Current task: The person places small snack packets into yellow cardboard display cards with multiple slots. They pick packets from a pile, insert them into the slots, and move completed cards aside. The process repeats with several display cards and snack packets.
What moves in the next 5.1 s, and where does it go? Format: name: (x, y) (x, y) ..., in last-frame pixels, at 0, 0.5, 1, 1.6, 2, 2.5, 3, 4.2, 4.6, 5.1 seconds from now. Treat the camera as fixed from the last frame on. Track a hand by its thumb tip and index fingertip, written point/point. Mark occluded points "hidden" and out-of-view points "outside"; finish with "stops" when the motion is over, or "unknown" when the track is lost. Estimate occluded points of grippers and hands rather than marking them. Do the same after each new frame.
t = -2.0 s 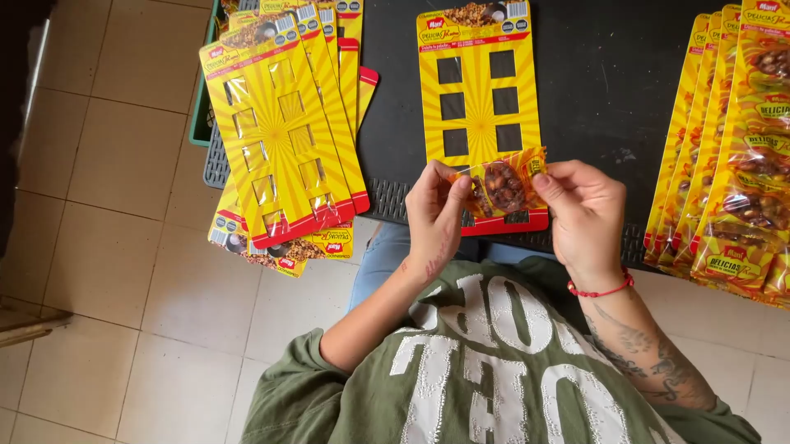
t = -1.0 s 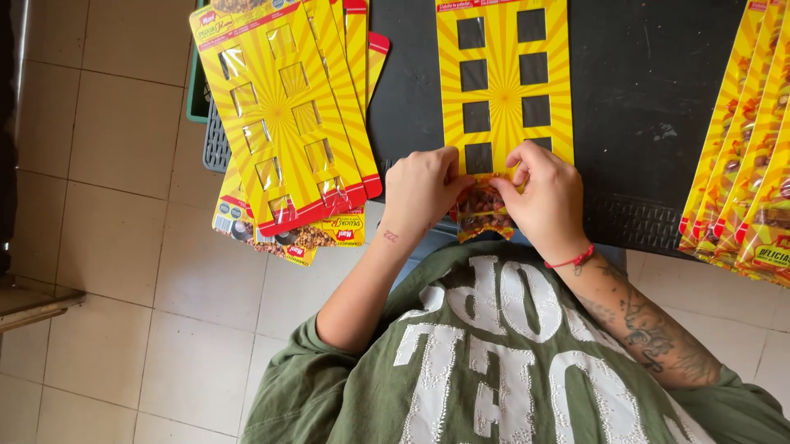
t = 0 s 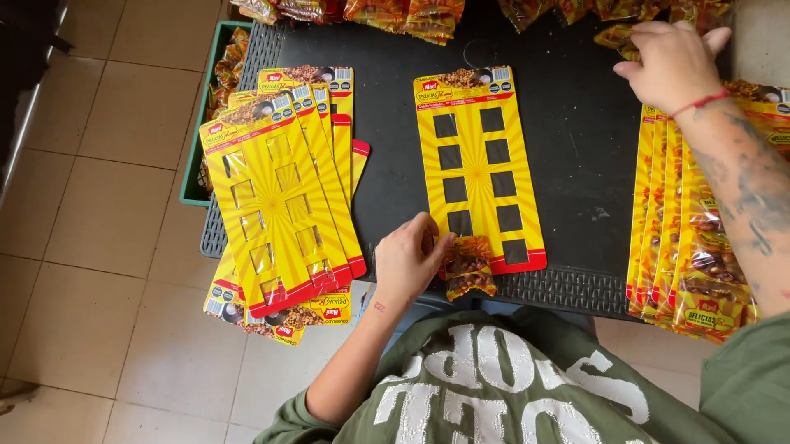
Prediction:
small peanut packet: (620, 39) (497, 224) (471, 264) (462, 229) (468, 243) stops
small peanut packet: hidden hidden hidden hidden hidden (532, 37) (450, 195) (459, 197) (464, 204) (466, 204)
small peanut packet: hidden hidden hidden hidden hidden hidden hidden (650, 48) (654, 49) (615, 51)
left hand: (452, 234)/(430, 242) (520, 253)/(505, 214) (491, 280)/(476, 256) (450, 207)/(439, 196) (493, 272)/(495, 236) (484, 255)/(486, 232) (461, 200)/(450, 185) (495, 220)/(491, 188) (496, 225)/(493, 193) (497, 228)/(494, 194)
right hand: (617, 60)/(630, 36) (539, 212)/(532, 192) (488, 244)/(509, 211) (480, 196)/(484, 172) (514, 52)/(517, 44) (536, 60)/(541, 47) (456, 185)/(461, 160) (515, 117)/(539, 102) (603, 49)/(673, 36) (588, 67)/(610, 56)

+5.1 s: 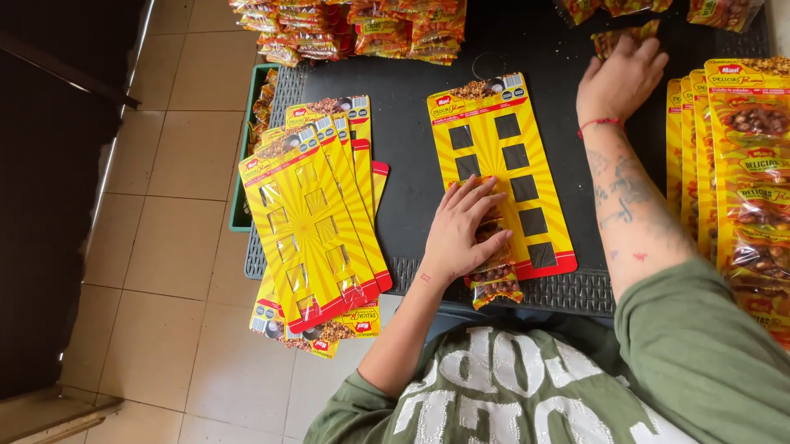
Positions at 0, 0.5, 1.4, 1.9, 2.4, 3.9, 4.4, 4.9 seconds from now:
small peanut packet: (623, 38) (472, 88) (483, 129) (466, 160) (471, 155) (490, 185) stops
small peanut packet: hidden hidden hidden hidden hidden (522, 129) (485, 141) (501, 146)
small peanut packet: hidden hidden hidden hidden hidden (604, 57) (604, 57) (591, 99)
left hand: (511, 228)/(508, 195) (473, 110)/(469, 117) (474, 120)/(477, 122) (457, 149)/(453, 146) (441, 149)/(447, 145) (512, 147)/(497, 156) (493, 136)/(482, 118) (506, 146)/(498, 125)
right hand: (601, 58)/(622, 43) (490, 101)/(493, 95) (482, 135)/(499, 123) (473, 142)/(479, 132) outside (550, 114)/(544, 122) (497, 119)/(500, 113) (601, 130)/(611, 122)

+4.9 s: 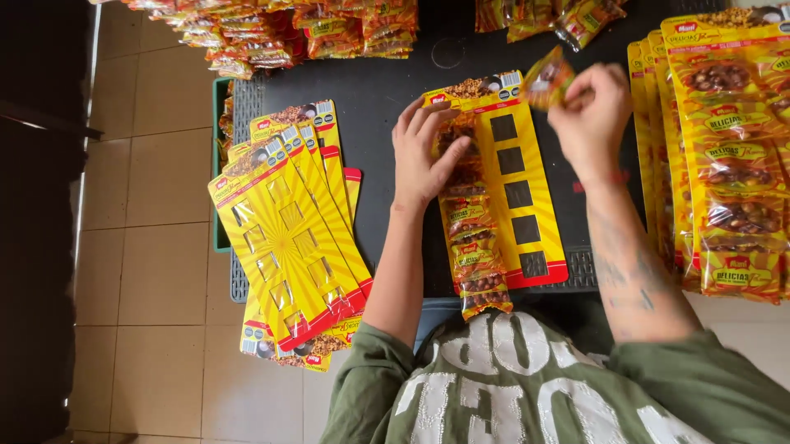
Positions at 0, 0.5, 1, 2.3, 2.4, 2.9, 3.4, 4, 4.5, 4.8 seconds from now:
small peanut packet: (458, 142) (441, 132) stops
small peanut packet: (547, 79) (539, 262) (538, 273) (518, 268) stops
small peanut packet: hidden hidden hidden (506, 209) (509, 220) (508, 219) (508, 230) (508, 233) stops
left hand: (468, 138)/(458, 117) (558, 311)/(538, 250) (516, 236)/(511, 242) (489, 206)/(493, 198) (503, 213)/(508, 208) (495, 197)/(490, 192) (522, 242)/(518, 207) stops
right hand: (563, 107)/(571, 99) (557, 246)/(560, 243) (546, 240)/(551, 238) (506, 225)/(538, 169) (509, 234)/(509, 207) (524, 198)/(526, 198) (596, 316)/(584, 291) (594, 284)/(580, 275) (602, 279)/(581, 277) (605, 280)/(581, 278)

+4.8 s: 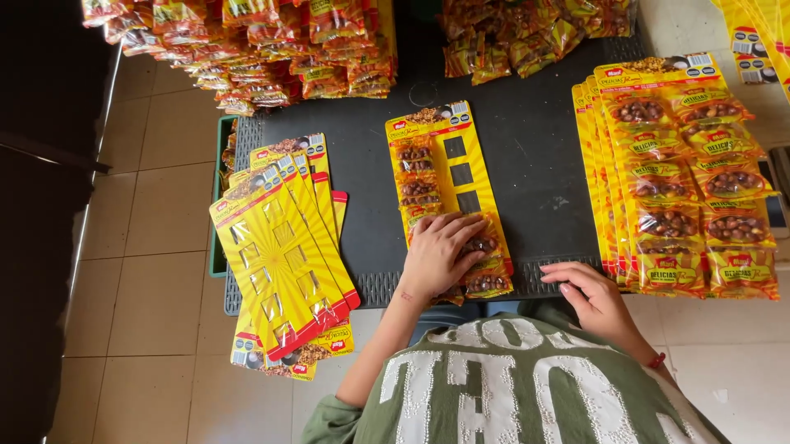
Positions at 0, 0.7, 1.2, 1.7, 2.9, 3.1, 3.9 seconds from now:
small peanut packet: hidden hidden (489, 142) (476, 227) (476, 212) stops
small peanut packet: hidden hidden hidden hidden (493, 93) (481, 145) (459, 174)
left hand: (485, 253)/(486, 221) (482, 251)/(484, 221) (470, 232)/(473, 215) (467, 203)/(461, 205) (476, 97)/(478, 93) (453, 155)/(457, 155) (445, 227)/(436, 197)
right hand: (563, 283)/(543, 283) (497, 132)/(491, 114) (500, 139)/(503, 129) (482, 210)/(479, 200) (499, 163)/(505, 145) (469, 164)/(474, 155) (444, 171)/(448, 176)

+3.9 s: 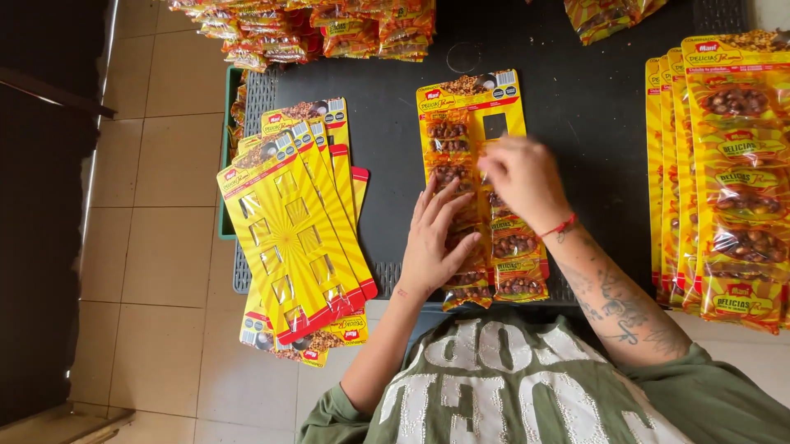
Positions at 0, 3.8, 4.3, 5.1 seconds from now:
small peanut packet: (451, 175) (451, 175) (451, 175) (449, 202)
small peanut packet: (448, 136) (448, 136) (448, 136) (438, 152)
small peanut packet: (501, 170) (504, 185) (504, 185) (498, 186)
small peanut packet: hidden (504, 134) (510, 143) (489, 143)
left hand: (480, 232)/(472, 195) (475, 148)/(461, 148) (438, 225)/(442, 226) (470, 241)/(434, 196)
right hand: (480, 160)/(484, 166) (743, 201)/(746, 181) (521, 114)/(515, 117) (468, 143)/(487, 136)

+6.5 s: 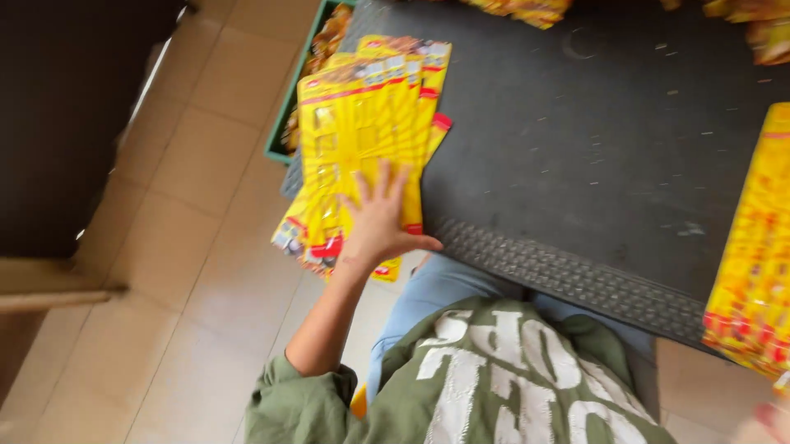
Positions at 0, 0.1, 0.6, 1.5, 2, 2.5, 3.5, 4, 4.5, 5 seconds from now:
yellow slotted display card: (346, 154) (349, 154) (346, 151) (468, 151) (558, 148) (552, 148) (577, 177) stops
small peanut packet: hidden hidden hidden hidden hidden hidden (689, 243) (546, 299) (531, 259) (534, 258)
bunch of peanut packets: hidden hidden hidden hidden outside (719, 50) (761, 79) (761, 79) hidden hidden
left hand: (438, 250)/(408, 164) (424, 264)/(414, 173) (367, 217)/(374, 218) (517, 273)/(511, 257) (580, 253)/(614, 230) (590, 252)/(601, 218) (583, 231)/(601, 221) (563, 282)/(555, 282) (517, 231)/(512, 227) (553, 276)/(553, 248)
right hand: (620, 267)/(646, 223) (550, 262)/(565, 224) (414, 267)/(399, 208) (656, 46)/(673, 41) outside (698, 43)/outside (659, 241)/(700, 233) (561, 278)/(560, 276) (560, 227)/(576, 219) (735, 106)/(735, 104)

